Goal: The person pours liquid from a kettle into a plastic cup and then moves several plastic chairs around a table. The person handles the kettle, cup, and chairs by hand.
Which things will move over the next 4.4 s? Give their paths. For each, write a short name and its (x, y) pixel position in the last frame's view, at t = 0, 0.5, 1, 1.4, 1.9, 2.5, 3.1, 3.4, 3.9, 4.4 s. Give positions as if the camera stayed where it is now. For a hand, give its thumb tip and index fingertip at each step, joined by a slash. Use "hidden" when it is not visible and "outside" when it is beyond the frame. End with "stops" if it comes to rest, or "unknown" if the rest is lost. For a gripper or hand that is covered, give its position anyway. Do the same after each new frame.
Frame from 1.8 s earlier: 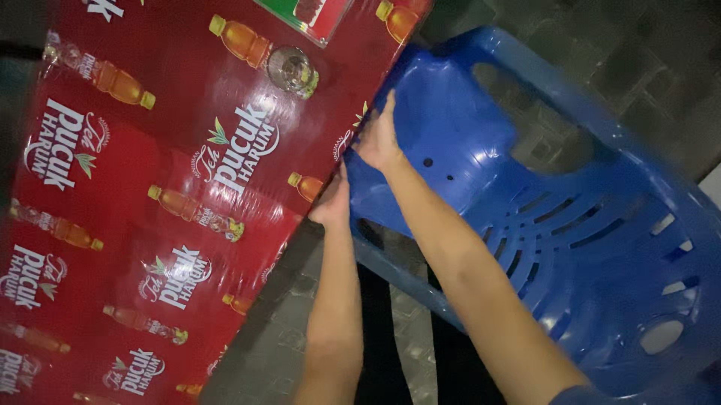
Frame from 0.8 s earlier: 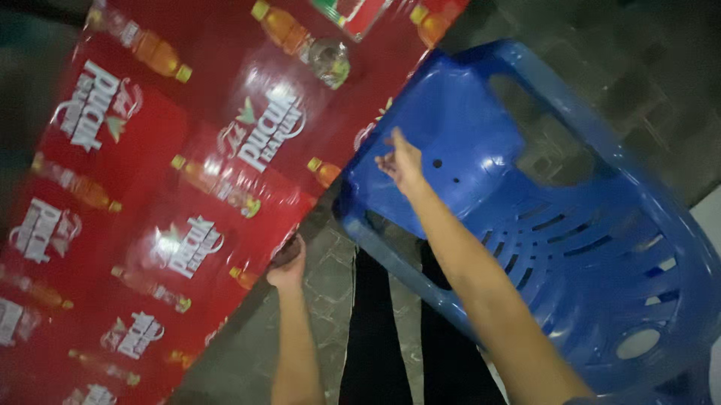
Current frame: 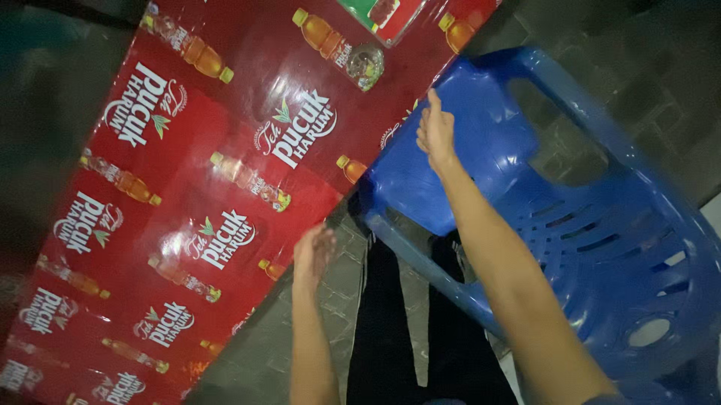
blue plastic armchair: (530, 208) (530, 208) (530, 208) (530, 208) (530, 208) (536, 230) (545, 238) (545, 238) (551, 248) (543, 260)
left hand: (317, 220)/(326, 217) (389, 85)/(340, 53) (397, 68)/(351, 44) (394, 67)/(354, 45) (407, 136)/(381, 121) (431, 269)/(419, 245) (444, 283)/(446, 261) (449, 285)/(451, 264) (457, 298)/(460, 280) (460, 379)/(470, 371)
right hand: (430, 80)/(430, 119) (430, 84)/(416, 91) (466, 122)/(442, 130) (530, 198)/(524, 196) (586, 262)/(596, 252) (618, 344)/(709, 359) (622, 348)/(716, 361) (626, 339)/outside (599, 345)/(667, 344) outside

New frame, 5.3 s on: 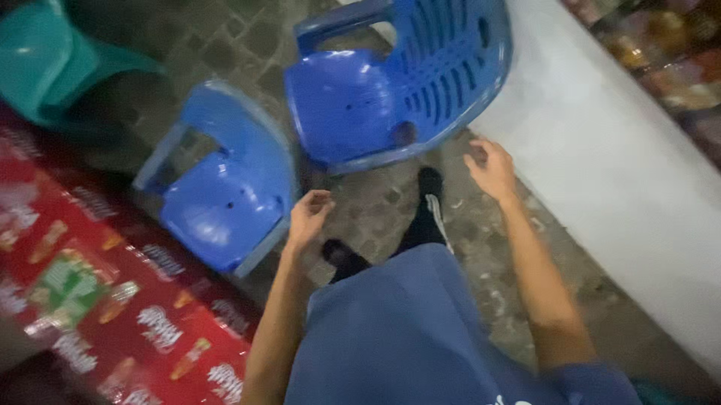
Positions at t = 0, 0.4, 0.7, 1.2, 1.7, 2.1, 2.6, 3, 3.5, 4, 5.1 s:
bright blue plastic armchair: (394, 90) (394, 90) (389, 78) (396, 86) (419, 121) (412, 148) (412, 149) (410, 151) (412, 153) (415, 156) (429, 167)
left hand: (333, 204)/(329, 194) (392, 147)/(386, 141) (433, 136)/(430, 130) (469, 109)/(456, 131) (492, 173)/(464, 175) (467, 203)/(440, 213) (437, 203)/(416, 221) (426, 199)/(409, 221) (409, 198)/(393, 224) (410, 202)/(403, 218) (384, 203)/(371, 216)
right hand: (464, 156)/(470, 142) (491, 56)/(531, 25) (475, 34)/(508, 19) (497, 48)/(508, 48) (517, 122)/(507, 125) (503, 181)/(497, 177) (500, 122)/(507, 91) (467, 113)/(487, 84) (453, 112)/(475, 80) (457, 111)/(473, 94) (434, 99)/(437, 75)

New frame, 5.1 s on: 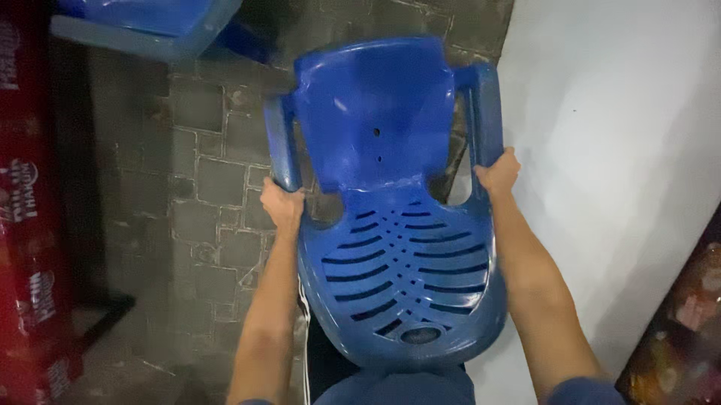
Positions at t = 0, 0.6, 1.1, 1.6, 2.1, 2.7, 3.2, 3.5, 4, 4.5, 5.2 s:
bright blue plastic armchair: (389, 197) (390, 194) (390, 210) (388, 254) (357, 325) outside outside outside outside outside outside
left hand: (304, 182)/(275, 177) (304, 177)/(274, 167) (285, 198)/(256, 186) (255, 239)/(208, 223) (202, 304)/(172, 294) outside/(112, 388) outside outside outside outside outside
right hand: (471, 159)/(503, 145) (472, 156)/(499, 138) (506, 164)/(534, 146) (531, 205)/(582, 180) (539, 291)/(612, 283) outside outside outside outside outside (105, 341)/(109, 305)

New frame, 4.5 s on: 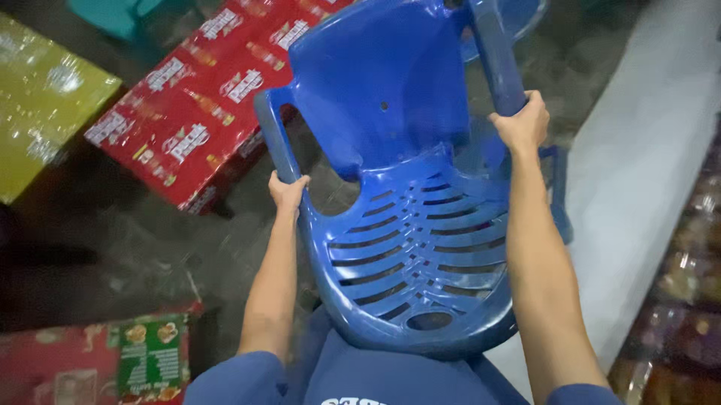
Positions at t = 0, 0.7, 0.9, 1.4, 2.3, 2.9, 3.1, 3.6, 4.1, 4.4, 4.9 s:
bright blue plastic armchair: (406, 169) (379, 187) (383, 179) (391, 161) (352, 180) (335, 181) (336, 181) (334, 169) (333, 164) (336, 166) (339, 165)
left hand: (312, 170)/(290, 161) (302, 168)/(280, 168) (313, 163)/(291, 164) (334, 145)/(307, 144) (299, 170)/(275, 175) (284, 170)/(264, 177) (288, 165)/(257, 176) (355, 186)/(342, 190) (375, 208)/(361, 180) (374, 213)/(365, 181) (378, 216)/(373, 183)
right hand: (488, 112)/(521, 93) (433, 117)/(454, 100) (427, 109)/(446, 91) (419, 80)/(432, 65) (361, 106)/(367, 94) (340, 114)/(345, 98) (347, 115)/(348, 94) (384, 143)/(398, 119) (385, 147)/(409, 123) (387, 149)/(411, 125) (395, 153)/(418, 131)

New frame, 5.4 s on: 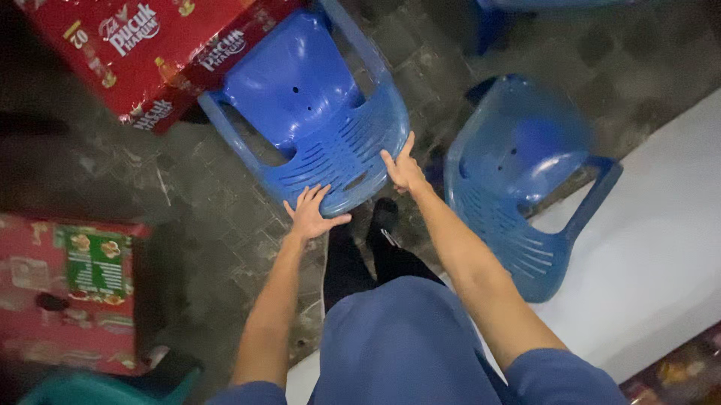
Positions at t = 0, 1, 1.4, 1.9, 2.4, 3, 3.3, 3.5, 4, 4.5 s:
bright blue plastic armchair: (315, 118) (303, 105) stops
faded blue plastic armchair: (520, 182) (507, 186) (498, 183) (494, 181) (495, 176) (475, 181) (461, 187) (457, 191) (451, 198) (436, 215)
left hand: (349, 215)/(332, 180) (474, 236)/(488, 216) (490, 253)/(481, 216) (482, 225)/(454, 211) (486, 210)/(476, 201) (462, 221)/(449, 213) (449, 241)/(437, 223) (444, 261)/(435, 229) (426, 278)/(425, 252) (400, 311)/(388, 286)
right hand: (376, 147)/(418, 125) (532, 295)/(553, 290) (554, 289)/(580, 286) (553, 269)/(577, 280) (561, 257)/(555, 263) (548, 278)/(540, 274) (529, 290)/(520, 281) (515, 298)/(506, 287) (492, 315)/(492, 314) (402, 345)/(413, 318)

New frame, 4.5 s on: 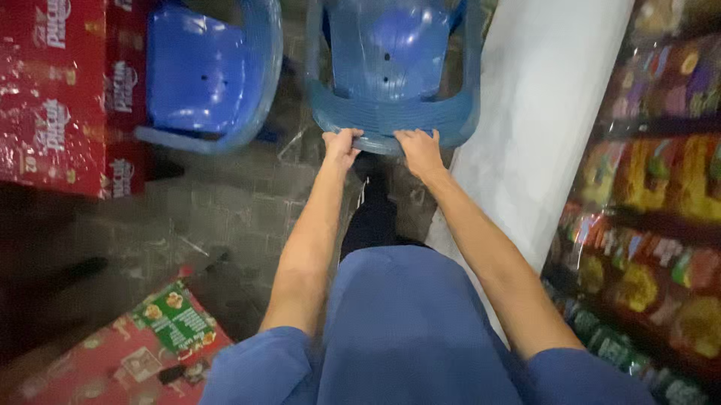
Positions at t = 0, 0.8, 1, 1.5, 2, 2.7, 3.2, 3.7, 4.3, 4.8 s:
faded blue plastic armchair: (391, 77) (368, 131) (364, 142) (337, 191) (327, 224) (302, 267) (291, 274) (249, 273) (218, 274) (217, 275)
left hand: (365, 121)/(343, 114) (338, 204)/(343, 191) (322, 217)/(331, 199) (292, 269)/(300, 247) (275, 291)/(291, 274) (247, 338)/(263, 324) (223, 330)/(208, 315) (181, 338)/(176, 326) (155, 343)/(127, 334) (175, 311)/(169, 308)
right hand: (400, 155)/(388, 122) (367, 223)/(358, 198) (353, 229)/(344, 207) (315, 277)/(311, 252) (298, 319)/(297, 293) (312, 339)/(330, 327) (295, 346)/(311, 337) (253, 348)/(263, 343) (234, 346)/(253, 336) (249, 292)/(259, 280)

